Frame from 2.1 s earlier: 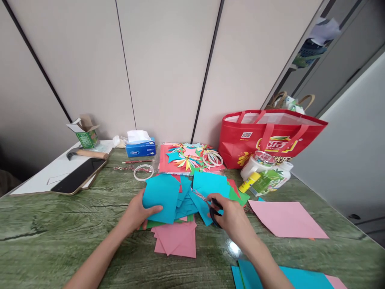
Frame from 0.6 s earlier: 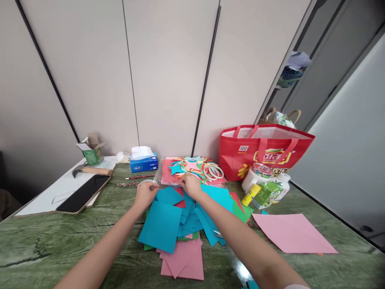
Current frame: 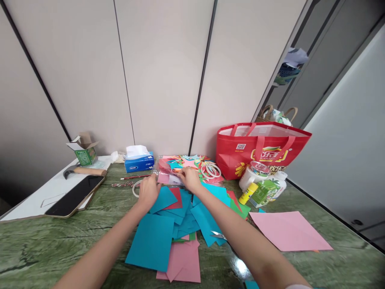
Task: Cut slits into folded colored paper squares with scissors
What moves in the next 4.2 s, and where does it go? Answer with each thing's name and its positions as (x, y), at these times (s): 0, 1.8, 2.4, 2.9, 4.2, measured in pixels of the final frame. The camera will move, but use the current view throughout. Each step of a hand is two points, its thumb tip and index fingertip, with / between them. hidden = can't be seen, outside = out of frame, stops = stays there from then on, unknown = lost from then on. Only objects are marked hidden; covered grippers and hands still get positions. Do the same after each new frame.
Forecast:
clear plastic A4 paper bag: (172, 176) (172, 171) (171, 172) (171, 169) (93, 192)
stack of pink A4 paper: (168, 169) (169, 165) (167, 166) (169, 164) (90, 177)
left hand: (161, 185)/(160, 179) (170, 172)/(168, 172) unknown

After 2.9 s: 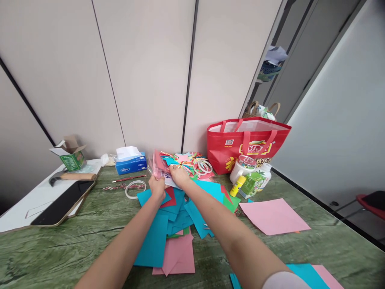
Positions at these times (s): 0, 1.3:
clear plastic A4 paper bag: (164, 169) (91, 189)
stack of pink A4 paper: (161, 164) (76, 184)
right hand: (170, 175)/(171, 170) (172, 178)/(166, 177)

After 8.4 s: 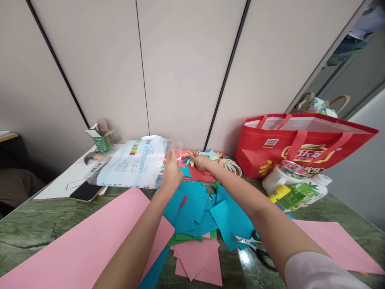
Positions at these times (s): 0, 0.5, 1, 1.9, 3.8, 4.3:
clear plastic A4 paper bag: (133, 163) (132, 163) (130, 160) (131, 169) (125, 167) (127, 167)
bunch of colorful paper cutouts: (200, 161) (197, 162) (170, 166) (198, 166) (153, 175) (155, 176)
right hand: (194, 165)/(192, 161) (202, 166)/(193, 156) (166, 170)/(159, 162) (203, 167)/(201, 163) (184, 171)/(185, 160) (183, 177)/(183, 172)

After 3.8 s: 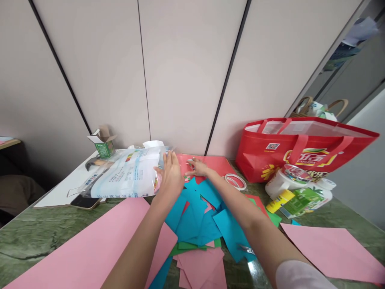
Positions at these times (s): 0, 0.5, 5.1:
clear plastic A4 paper bag: (128, 173) (129, 173) (209, 158)
bunch of colorful paper cutouts: (155, 181) (157, 182) (209, 157)
left hand: (175, 175)/(176, 151) (177, 176)/(177, 154) (219, 134)/(215, 105)
right hand: (185, 176)/(187, 164) (184, 182)/(185, 177) unknown

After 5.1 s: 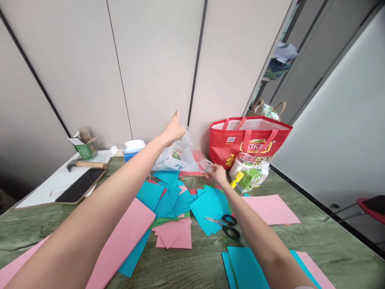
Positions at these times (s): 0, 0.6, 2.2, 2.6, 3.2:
clear plastic A4 paper bag: (177, 153) (171, 151) (179, 139) (221, 150) (288, 168)
bunch of colorful paper cutouts: (177, 152) (173, 151) (173, 146) (214, 166) (280, 198)
left hand: (181, 134)/(179, 112) (172, 131)/(178, 116) unknown

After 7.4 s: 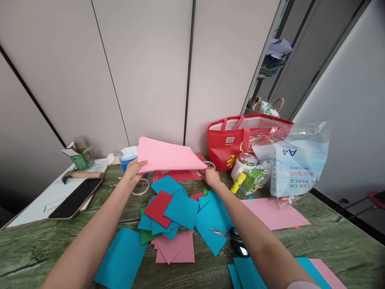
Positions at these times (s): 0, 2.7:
black-handled scissors: (231, 237) (236, 222)
stack of pink A4 paper: (170, 156) (186, 171)
loose pile of blue and red paper squares: (168, 209) (154, 219)
left hand: (149, 162)/(148, 157) (181, 243)/(183, 216)
right hand: (202, 173)/(203, 169) (239, 231)/(232, 220)

